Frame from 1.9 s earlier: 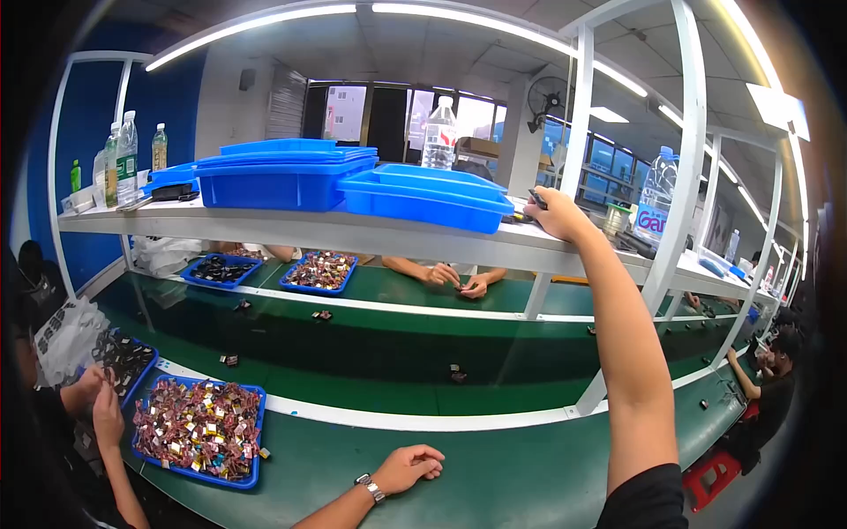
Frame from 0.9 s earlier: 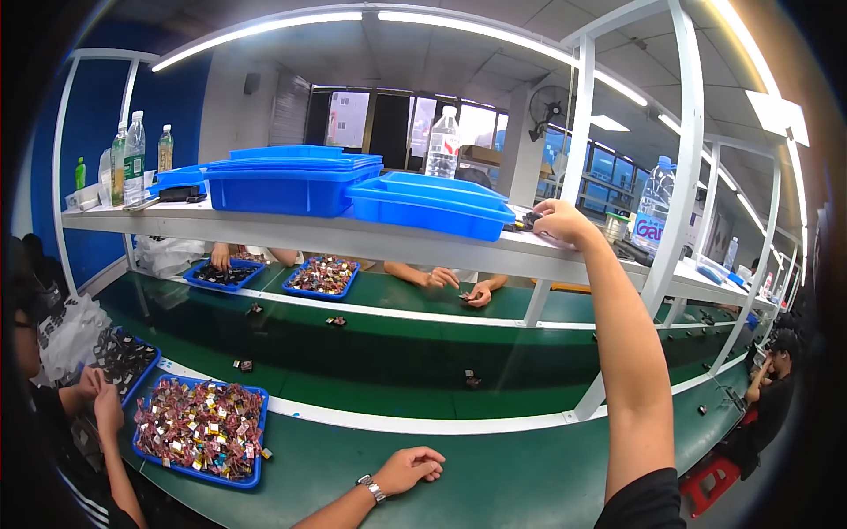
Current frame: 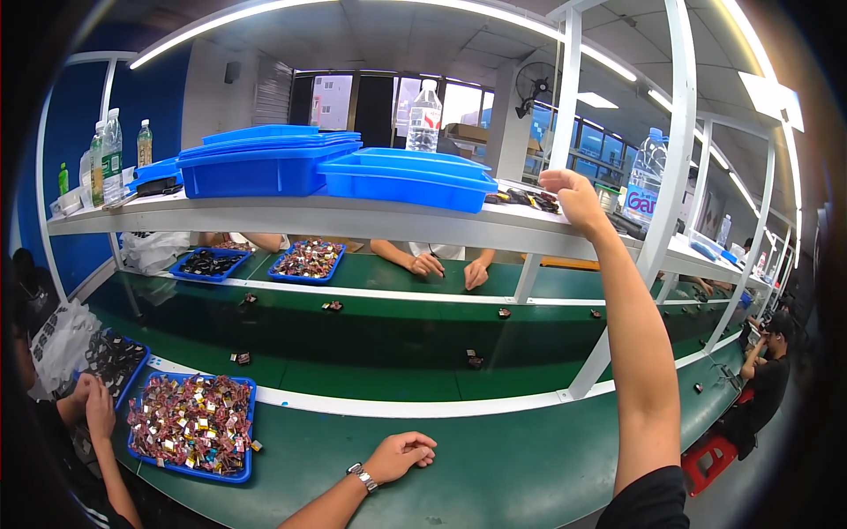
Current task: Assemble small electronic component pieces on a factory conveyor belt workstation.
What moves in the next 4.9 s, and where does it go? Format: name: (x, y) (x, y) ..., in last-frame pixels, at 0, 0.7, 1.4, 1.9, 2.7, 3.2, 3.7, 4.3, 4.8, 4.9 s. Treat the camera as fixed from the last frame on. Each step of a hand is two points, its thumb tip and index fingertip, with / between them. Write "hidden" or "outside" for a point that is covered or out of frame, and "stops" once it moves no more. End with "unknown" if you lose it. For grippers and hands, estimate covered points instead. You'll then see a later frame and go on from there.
black electronic module with wires and battery: (474, 360) (474, 360) (463, 381) (408, 447) stops
right hand: (560, 198)/(541, 181) (530, 322)/(529, 313) (462, 395)/(469, 363) (430, 454)/(427, 406) (417, 445)/(412, 435) (413, 456)/(410, 449) (409, 458)/(407, 451) (406, 453)/(403, 444) stops

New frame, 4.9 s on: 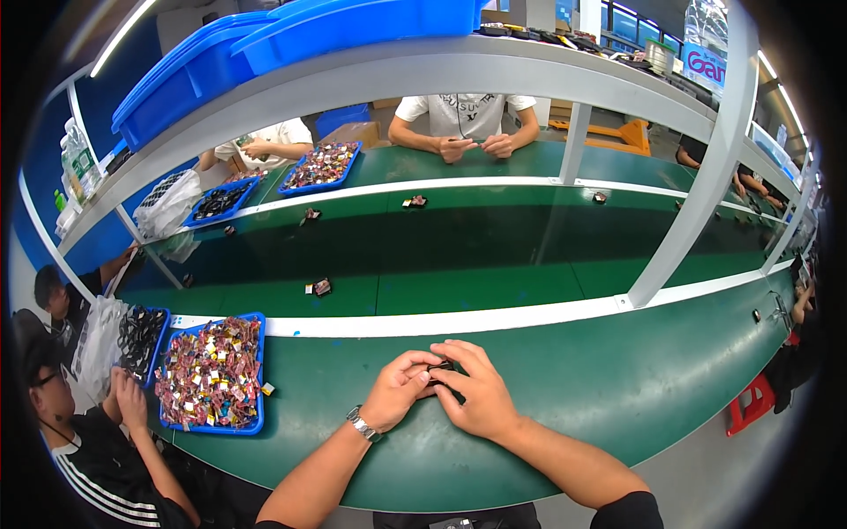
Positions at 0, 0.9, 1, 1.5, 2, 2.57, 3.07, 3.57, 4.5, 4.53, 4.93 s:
black electronic module with wires and battery: (443, 373) (441, 369) (444, 370) (437, 370) (432, 374) (434, 380) (440, 374) (431, 374) (437, 378) (437, 377) (473, 312)
right hand: (441, 386)/(436, 372) (440, 378)/(435, 366) (441, 379)/(438, 366) (445, 376)/(440, 365) (443, 372)/(440, 363) (437, 369)/(437, 356) (441, 366)/(442, 354) (443, 360)/(446, 351) (432, 372)/(433, 364) (432, 371)/(434, 363) (477, 301)/(478, 296)

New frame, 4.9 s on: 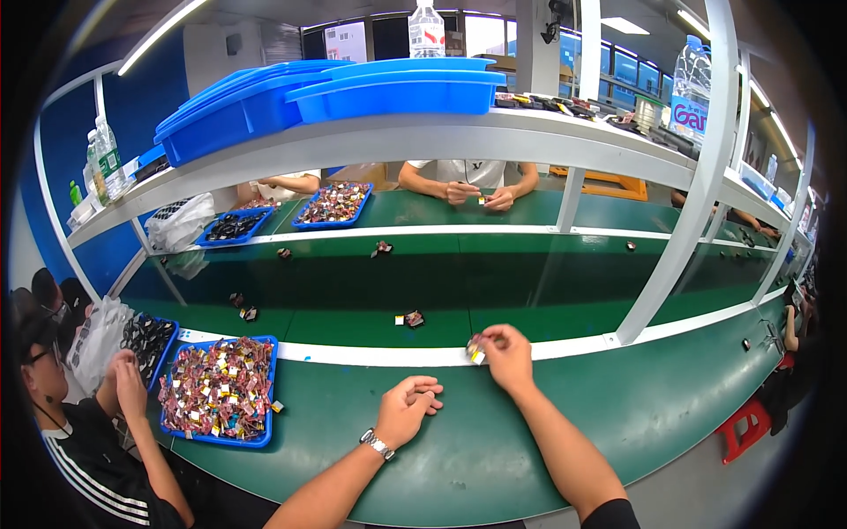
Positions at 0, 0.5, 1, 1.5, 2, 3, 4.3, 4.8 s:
black electronic module with wires and battery: (479, 348) (508, 318) stops
black electronic module with wires and battery: (413, 319) (413, 319) (426, 350) (436, 407) (429, 414) (441, 412) stops
left hand: (428, 393)/(433, 383) (427, 387)/(433, 384) (400, 369)/(405, 365) (430, 392)/(443, 387) (435, 395)/(443, 383) (437, 398)/(446, 383) (432, 395)/(441, 382) (432, 393)/(440, 380)
right hand: (482, 340)/(483, 336) (457, 320)/(468, 302) (434, 357)/(445, 329) (455, 412)/(445, 378) (453, 408)/(452, 401) (451, 405)/(447, 399) stops

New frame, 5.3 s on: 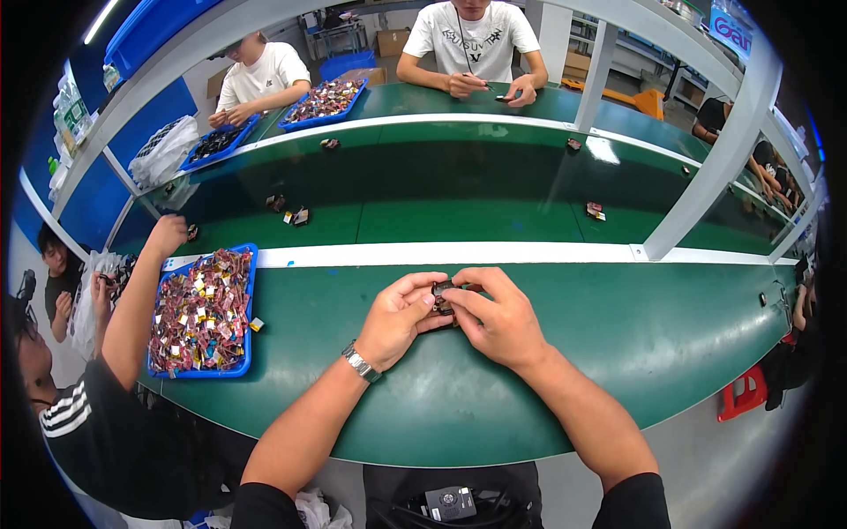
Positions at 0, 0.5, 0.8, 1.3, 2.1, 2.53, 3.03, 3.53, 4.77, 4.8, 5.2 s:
black electronic module with wires and battery: (443, 298) (448, 305) (447, 309) (449, 310) (449, 311) (456, 313) (455, 309) (516, 236) (582, 212) stops
black electronic module with wires and battery: (299, 216) (299, 216) (299, 216) (299, 216) (299, 216) (299, 216) (299, 216) (299, 216) (388, 209) (389, 208) (441, 245)
left hand: (433, 294)/(443, 279) (438, 297)/(446, 282) (437, 298)/(446, 287) (444, 311)/(452, 291) (433, 307)/(447, 292) (437, 309)/(452, 293) (434, 305)/(446, 293) (433, 297)/(439, 282) (385, 227)/(379, 198) (385, 226)/(379, 198) (432, 262)/(423, 220)
right hand: (461, 306)/(452, 294) (459, 301)/(454, 292) (455, 304)/(454, 295) (459, 301)/(458, 292) (449, 310)/(447, 301) (454, 308)/(452, 301) (453, 307)/(453, 293) (520, 225)/(522, 224) (499, 272)/(496, 260) (496, 273)/(492, 261) (483, 280)/(476, 270)

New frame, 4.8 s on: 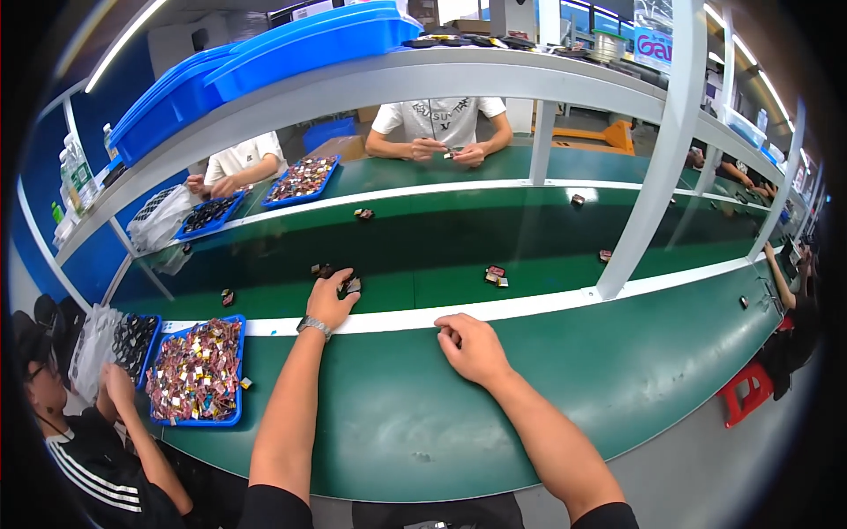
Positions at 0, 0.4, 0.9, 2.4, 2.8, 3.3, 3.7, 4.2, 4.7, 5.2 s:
black electronic module with wires and battery: (351, 284) (376, 317) (375, 366) (367, 369) (369, 370) (382, 365) (389, 365) (386, 364) stops
left hand: (355, 297)/(348, 273) (391, 328)/(381, 292) (415, 361)/(412, 346) (420, 369)/(430, 351) (419, 367)/(424, 358) (414, 366)/(423, 354) (410, 363)/(417, 353) (409, 363)/(415, 353) (406, 363)/(413, 347) (405, 357)/(415, 343)
right hand: (448, 334)/(444, 323) (436, 341)/(431, 332) (440, 350)/(433, 347) (433, 374)/(430, 369) (432, 370)/(428, 366) (430, 374)/(424, 364) (424, 374)/(418, 364) (420, 377)/(413, 364) (422, 373)/(414, 362) (421, 368)/(416, 356)

